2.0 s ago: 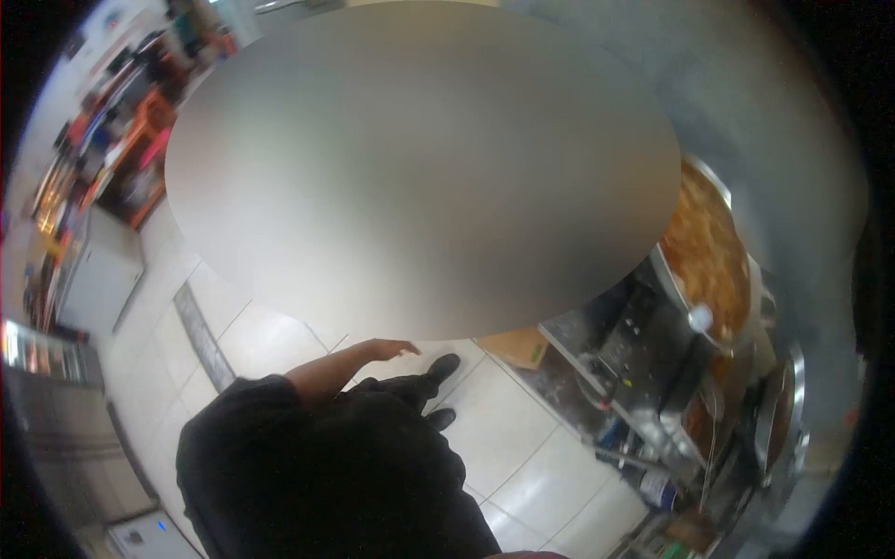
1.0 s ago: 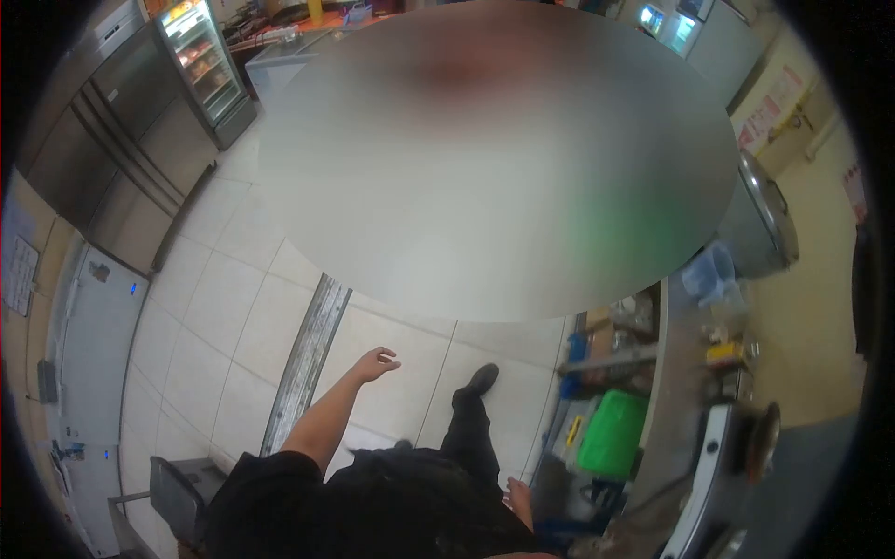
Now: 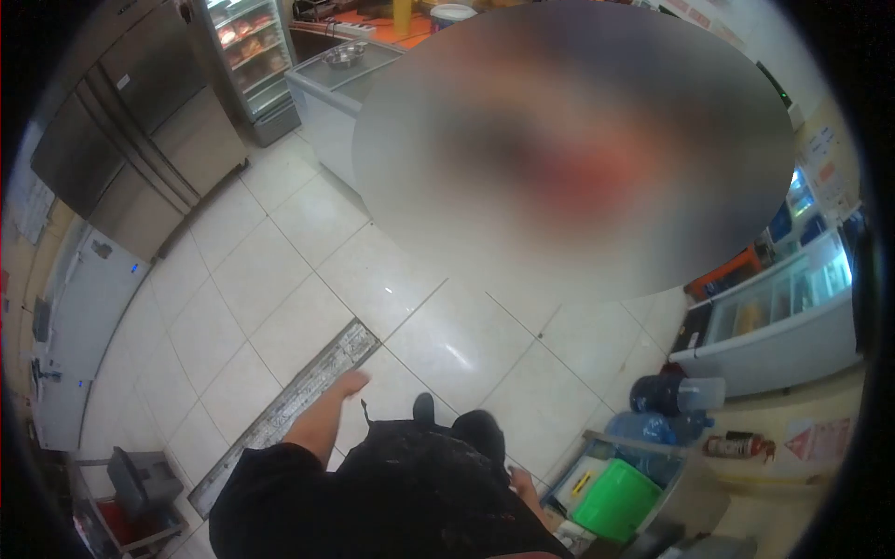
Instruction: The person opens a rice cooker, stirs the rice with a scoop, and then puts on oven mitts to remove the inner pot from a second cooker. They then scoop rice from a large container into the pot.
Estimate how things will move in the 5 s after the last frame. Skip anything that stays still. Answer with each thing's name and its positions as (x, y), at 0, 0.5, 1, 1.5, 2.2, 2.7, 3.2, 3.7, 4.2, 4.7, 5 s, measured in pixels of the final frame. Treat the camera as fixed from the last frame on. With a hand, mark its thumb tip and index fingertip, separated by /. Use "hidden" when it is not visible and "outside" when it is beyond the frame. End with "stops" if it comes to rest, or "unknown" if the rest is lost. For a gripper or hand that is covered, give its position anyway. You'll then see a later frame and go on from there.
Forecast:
blue plastic rice scoop: hidden hidden (450, 46) (450, 46) (516, 172) (493, 356) (414, 417) (447, 501) outside outside (479, 513)
large round steel lid with black handle: outside outside outside outside outside outside outside outside hidden (806, 490) (718, 498)
left hand: (370, 375)/(364, 379) (473, 186)/(470, 189) (438, 61)/(430, 59) (435, 48)/(432, 47) (527, 104)/(523, 110) (565, 245)/(565, 256) (754, 457)/(761, 457) unknown
right hand: (509, 459)/(507, 465) (554, 312)/(550, 318) (581, 216)/(578, 224) (512, 207)/(506, 214) (532, 106)/(533, 111) (503, 326)/(501, 329) (429, 416)/(429, 412) (488, 510)/(488, 506) outside outside (496, 520)/(493, 518)

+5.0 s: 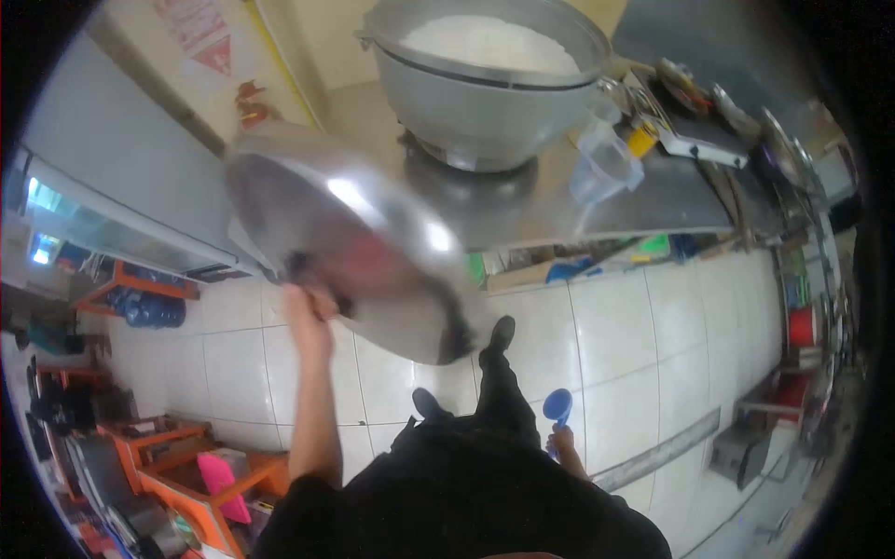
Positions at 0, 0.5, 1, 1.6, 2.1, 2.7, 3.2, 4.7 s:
blue plastic rice scoop: (558, 409) (543, 479) (531, 535) (541, 502) (644, 259) outside (460, 6) outside
large round steel lid with black handle: (357, 245) (499, 329) (490, 272) (503, 263) hidden hidden hidden hidden
left hand: (273, 273)/(293, 269) (510, 344)/(502, 338) (484, 239)/(470, 229) (484, 291)/(484, 278) (447, 155)/(395, 128) (480, 109)/(397, 72) stops
right hand: (557, 410)/(558, 416) (544, 480)/(542, 484) (544, 510)/(542, 514) (554, 487)/(553, 489) (637, 267)/(630, 276) outside (502, 22)/(501, 14) outside

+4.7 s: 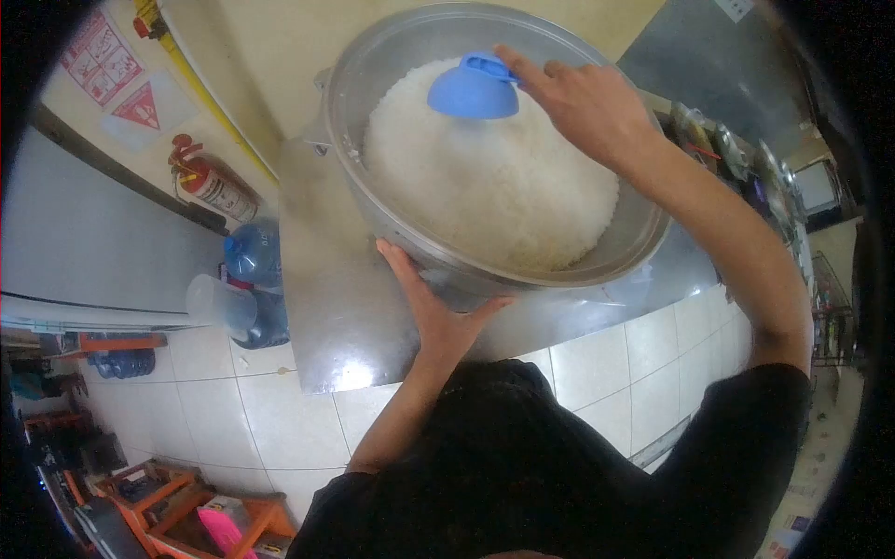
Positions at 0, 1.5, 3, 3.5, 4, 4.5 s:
blue plastic rice scoop: (474, 89) (541, 47) (553, 66) (556, 119) (513, 185) (497, 152)
right hand: (544, 87)/(514, 47) (594, 61)/(572, 29) (606, 81)/(572, 37) (608, 101)/(591, 73) (560, 179)/(559, 181) (535, 141)/(538, 141)

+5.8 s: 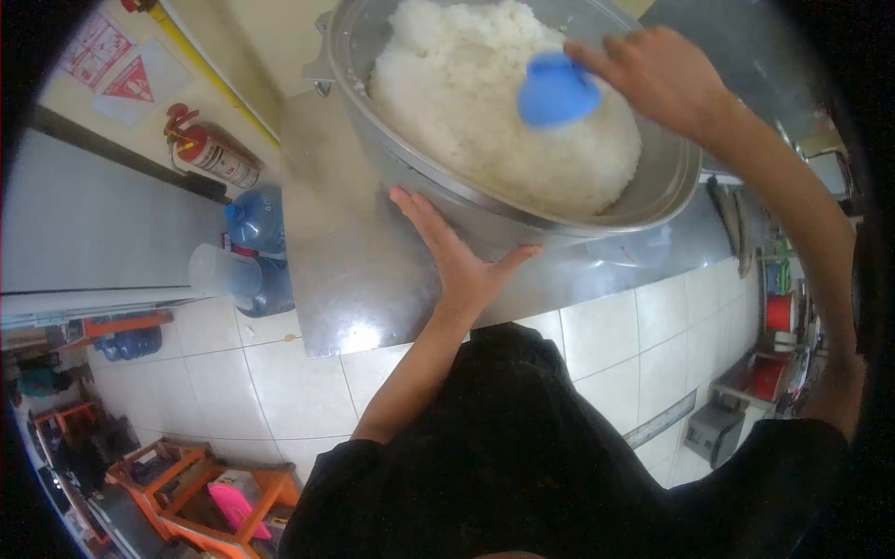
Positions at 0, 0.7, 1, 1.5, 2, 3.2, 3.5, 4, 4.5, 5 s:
blue plastic rice scoop: (558, 91) (504, 143) (577, 143) (542, 48) (618, 89) (558, 135) (628, 24) (607, 22) (573, 52) (557, 78)
right hand: (610, 66)/(568, 37) (563, 121)/(523, 92) (628, 97)/(574, 72) (605, 44)/(573, 4) (649, 87)/(650, 86) (576, 145)/(599, 159) (648, 64)/(637, 54) (663, 38)/(648, 7) (602, 50)/(596, 43) (597, 88)/(590, 76)

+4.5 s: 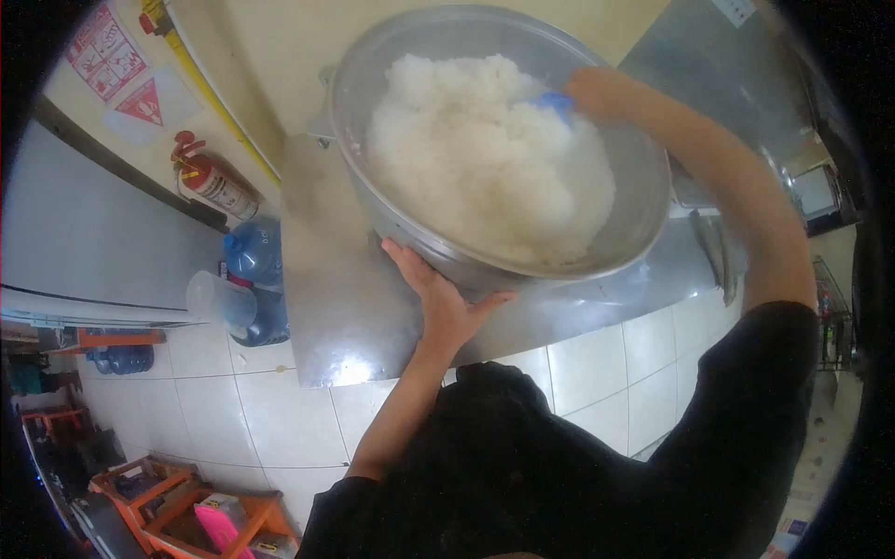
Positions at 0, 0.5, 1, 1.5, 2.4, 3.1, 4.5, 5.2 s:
blue plastic rice scoop: (554, 105) (534, 137) (567, 68) (532, 120) (552, 85) (584, 87) hidden hidden
right hand: (580, 102)/(576, 95) (570, 145)/(565, 132) (590, 63)/(584, 51) (561, 122)/(558, 112) (600, 84)/(573, 60) (647, 91)/(633, 55) (631, 159)/(623, 145) (700, 257)/(680, 198)

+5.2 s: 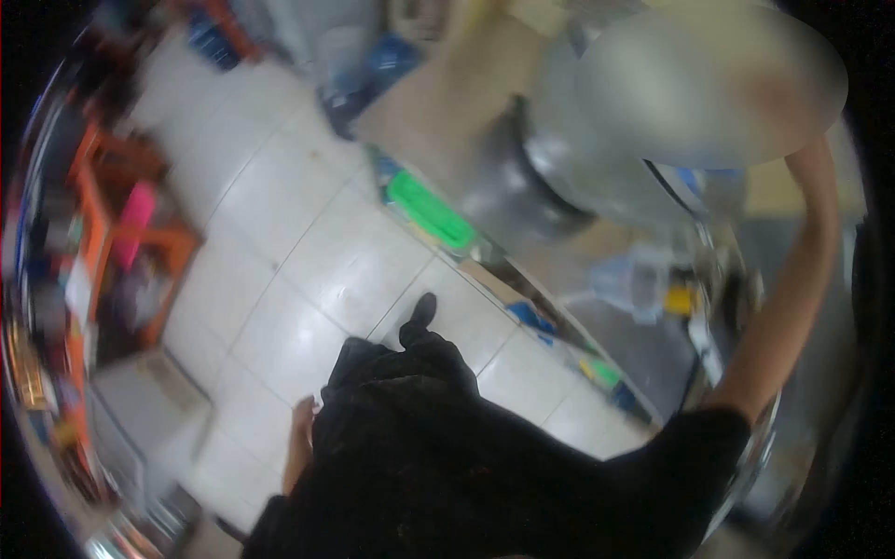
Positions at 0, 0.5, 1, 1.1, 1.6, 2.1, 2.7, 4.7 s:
left hand: (315, 394)/(316, 391) (295, 425)/(294, 417) (224, 393)/(228, 389) (193, 382)/(195, 378) (161, 378)/(169, 379) (119, 364)/(124, 362) (116, 353)/(121, 352) unknown
right hand: (742, 85)/(741, 85) (416, 327)/(413, 322) (258, 309)/(270, 299) (223, 299)/(232, 289) (48, 235)/(46, 233) unknown

